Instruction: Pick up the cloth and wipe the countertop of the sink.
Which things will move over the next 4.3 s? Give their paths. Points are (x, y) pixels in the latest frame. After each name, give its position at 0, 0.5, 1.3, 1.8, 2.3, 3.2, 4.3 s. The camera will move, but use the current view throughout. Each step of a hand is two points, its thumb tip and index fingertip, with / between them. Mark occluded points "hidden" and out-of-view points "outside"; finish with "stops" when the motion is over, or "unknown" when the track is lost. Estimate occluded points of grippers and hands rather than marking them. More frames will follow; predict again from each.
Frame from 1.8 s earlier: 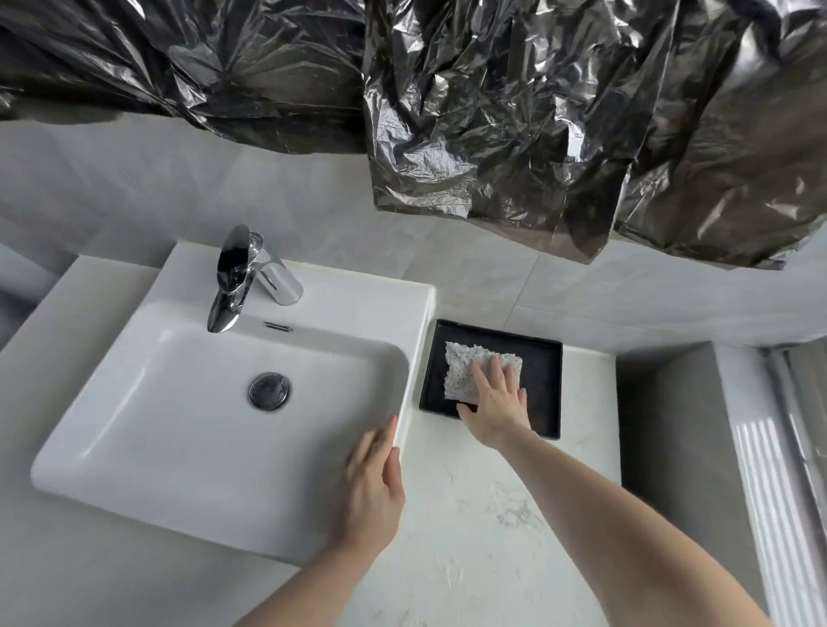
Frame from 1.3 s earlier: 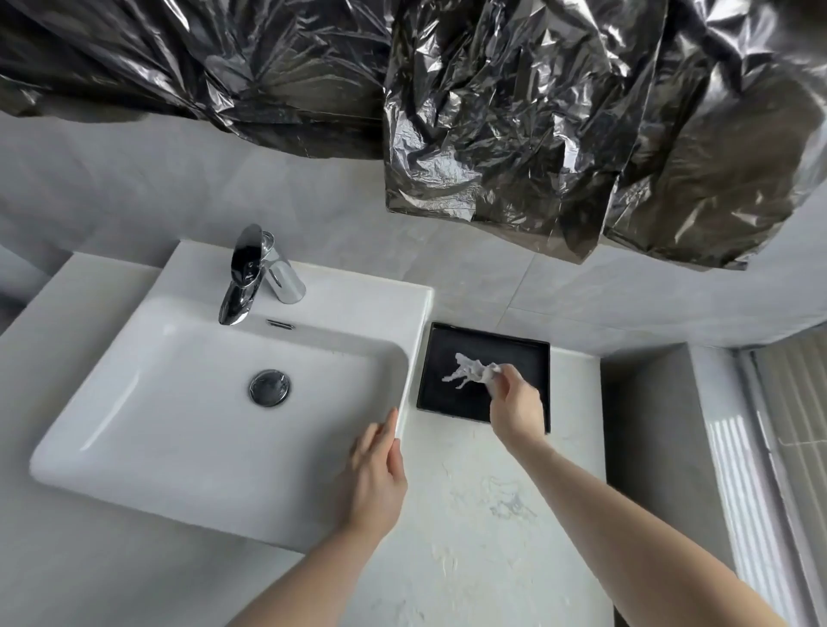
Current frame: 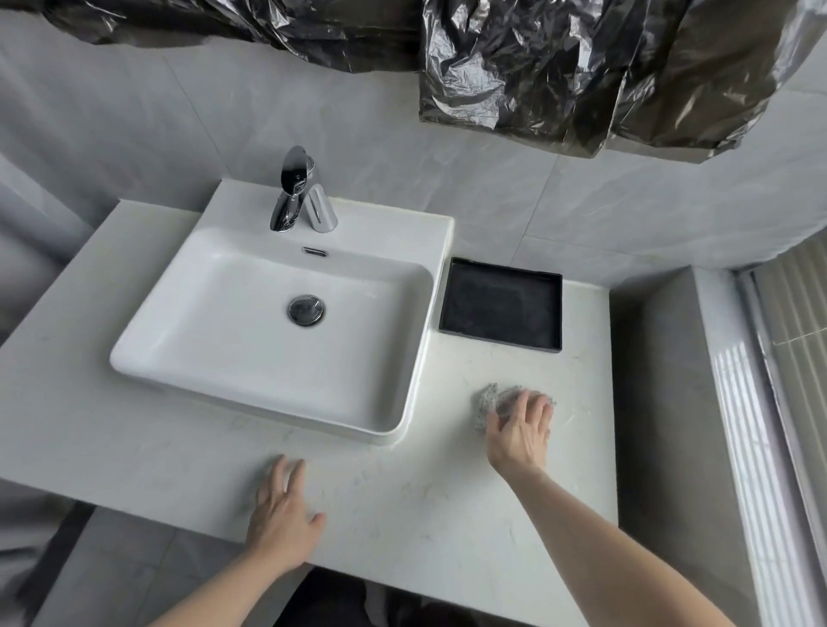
small grey cloth: (508, 403) (462, 386) (445, 375) (560, 401) (469, 390) (435, 388) (475, 389)
left hand: (322, 511)/(301, 461) (333, 505)/(287, 444) (336, 508)/(287, 436) stops
right hand: (494, 411)/(528, 393) (441, 401)/(455, 369) (421, 392)/(432, 360) (553, 417)/(570, 390) (454, 404)/(472, 374) (446, 410)/(442, 375) (480, 403)/(477, 375)

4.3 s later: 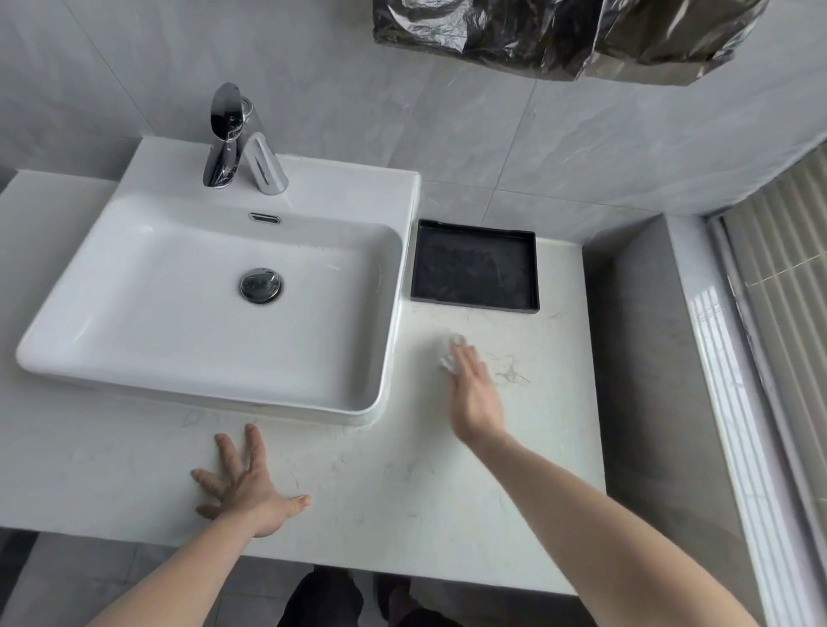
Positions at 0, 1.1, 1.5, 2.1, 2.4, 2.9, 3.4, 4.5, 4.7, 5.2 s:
small grey cloth: (455, 356) (434, 387) (457, 405) (473, 406) (397, 424) (558, 439) (421, 458) (424, 455) (420, 458) (544, 484)
right hand: (460, 370)/(455, 341) (427, 411)/(425, 373) (457, 430)/(464, 389) (471, 430)/(468, 391) (397, 457)/(393, 412) (569, 469)/(568, 428) (409, 493)/(407, 444) (399, 497)/(396, 449) (384, 495)/(405, 438) (526, 511)/(549, 466)

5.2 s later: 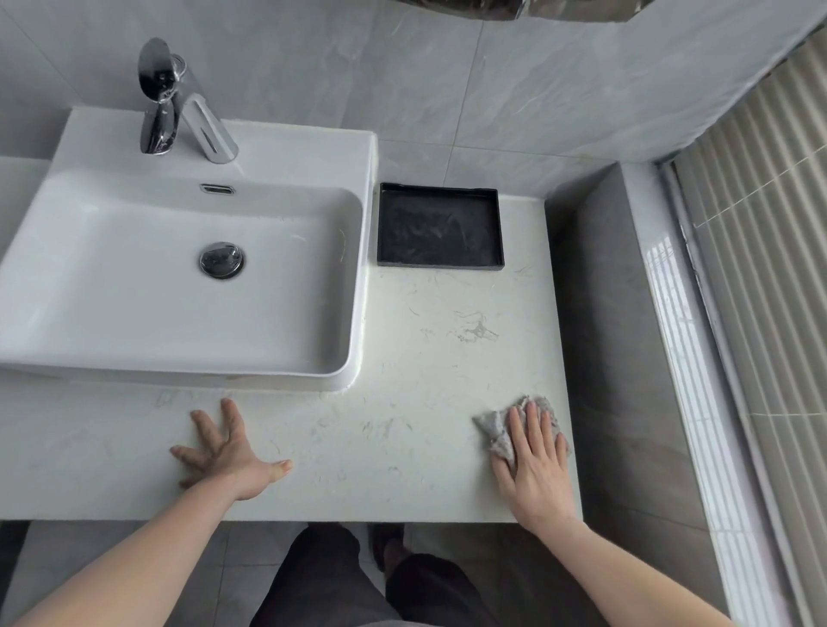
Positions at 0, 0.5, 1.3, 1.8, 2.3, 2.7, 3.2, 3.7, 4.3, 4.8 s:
small grey cloth: (514, 428) (490, 425) (554, 450) (392, 470) (563, 484) (405, 436) (442, 443) (474, 379) (387, 377) (348, 452)
left hand: (298, 467)/(230, 399) (298, 467)/(230, 399) (298, 467)/(232, 400) (299, 469)/(233, 400) (299, 468)/(232, 401) (298, 468)/(231, 400) (296, 467)/(228, 401) (297, 465)/(227, 400) (292, 465)/(227, 400) (246, 497)/(227, 412)
right hand: (498, 454)/(518, 412) (464, 439)/(486, 401) (555, 460)/(559, 432) (386, 501)/(369, 453) (566, 491)/(577, 459) (410, 447)/(404, 411) (428, 469)/(428, 427) (476, 386)/(483, 360) (358, 390)/(377, 355) (347, 479)/(343, 435)

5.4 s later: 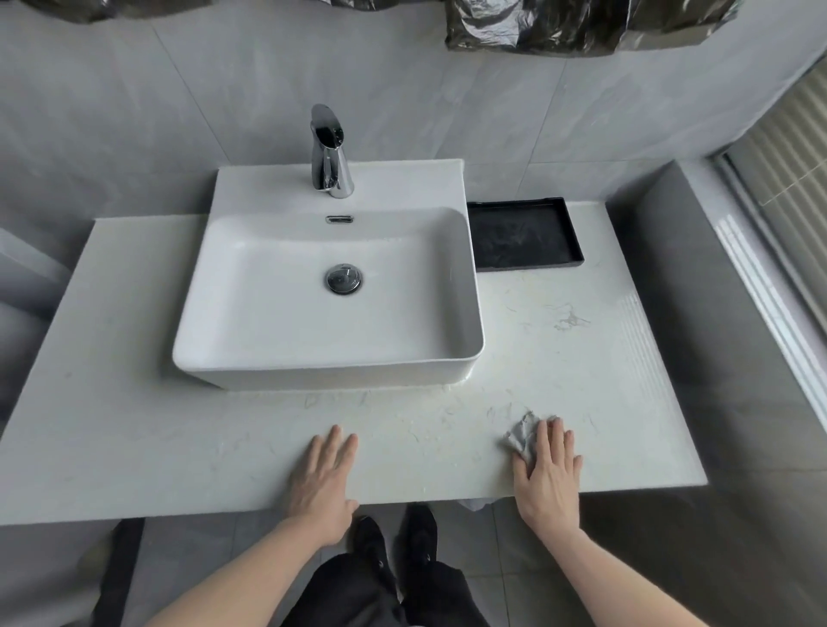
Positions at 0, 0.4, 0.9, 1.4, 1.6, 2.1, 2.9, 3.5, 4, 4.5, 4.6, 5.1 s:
small grey cloth: (530, 437) (509, 406) (375, 401) (295, 422) (402, 416) (330, 404) (452, 428) (292, 453) (430, 441) (252, 467) (296, 453) (350, 444)
left hand: (353, 497)/(350, 430) (313, 489)/(310, 438) (213, 483)/(201, 430) (178, 495)/(143, 423) stops
right hand: (521, 455)/(547, 422) (505, 423)/(523, 398) (363, 420)/(388, 391) (305, 447)/(301, 412) (402, 438)/(411, 411) (313, 430)/(334, 391) (442, 445)/(460, 421) (288, 480)/(288, 441) (409, 452)/(438, 428) (269, 493)/(253, 460) (296, 474)/(293, 446) (337, 465)/(358, 432)

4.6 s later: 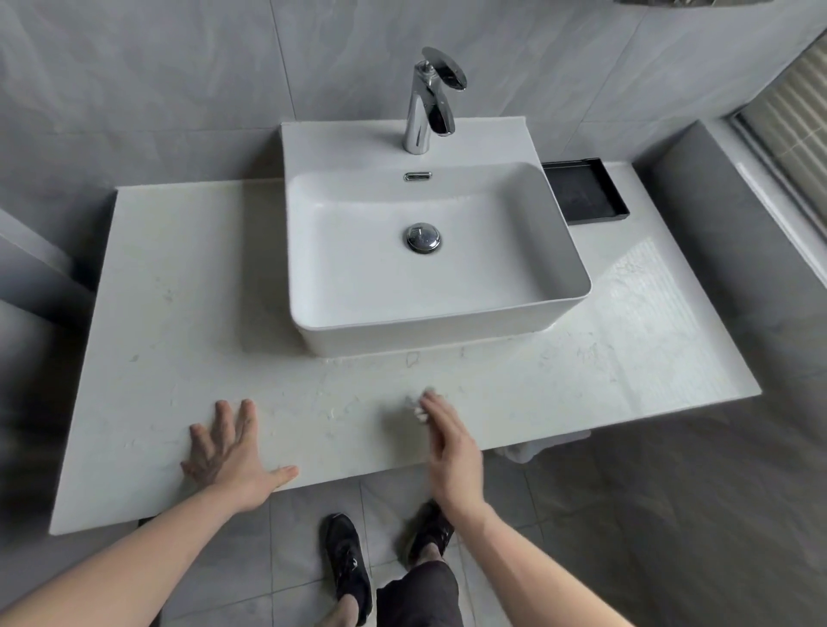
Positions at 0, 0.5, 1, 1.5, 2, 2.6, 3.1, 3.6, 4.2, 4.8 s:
small grey cloth: (425, 406) (467, 394) (413, 407) (384, 376) (424, 382) (375, 363) (385, 419) (377, 406) (467, 360) (320, 411)
left hand: (301, 468)/(248, 401) (300, 470)/(248, 402) (299, 469)/(245, 401) (300, 469)/(245, 402) (285, 491)/(243, 403) (287, 490)/(244, 401) (287, 489)/(241, 401) (287, 490)/(243, 402) (256, 492)/(242, 409) (225, 472)/(215, 433)
right hand: (429, 425)/(421, 399) (458, 415)/(473, 382) (437, 438)/(410, 400) (387, 428)/(380, 363) (452, 419)/(426, 374) (356, 410)/(378, 355) (420, 459)/(386, 405) (396, 458)/(378, 396) (482, 395)/(471, 363) (359, 429)/(321, 394)

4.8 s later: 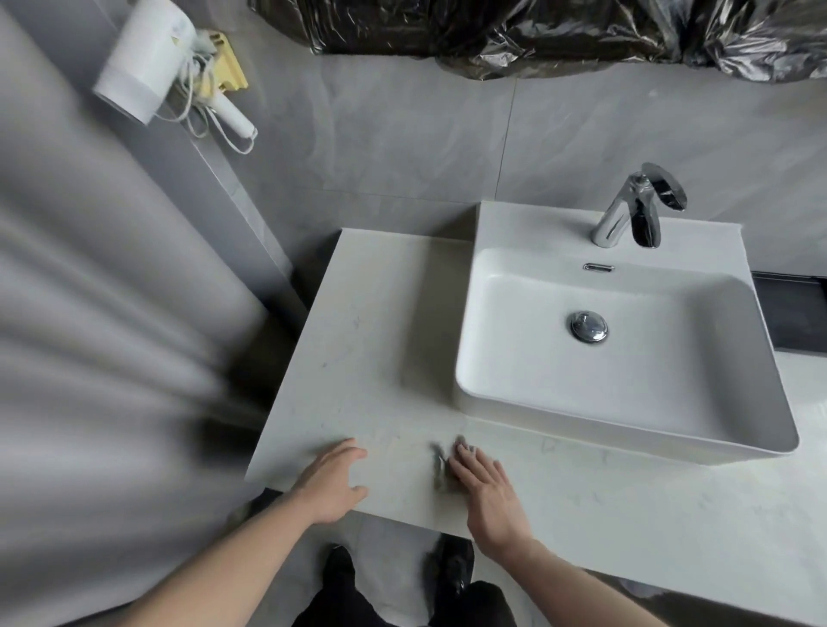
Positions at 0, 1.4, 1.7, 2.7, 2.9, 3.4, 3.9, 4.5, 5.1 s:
small grey cloth: (450, 464) (412, 367) (382, 411) (326, 442) (336, 457) (415, 447) (392, 398) (308, 488) (397, 339)
left hand: (364, 486)/(362, 448) (266, 414)/(277, 426) (265, 416)/(275, 430) (268, 417)/(275, 432) (267, 417)/(274, 432) (266, 417)/(275, 437) (266, 416)/(272, 440) (266, 416)/(275, 430) (266, 416)/(274, 433)
right hand: (481, 495)/(454, 448) (420, 381)/(417, 360) (388, 434)/(384, 401) (335, 473)/(327, 431) (364, 488)/(342, 447) (416, 475)/(412, 436) (409, 411)/(395, 389) (337, 514)/(296, 485) (391, 363)/(396, 336)

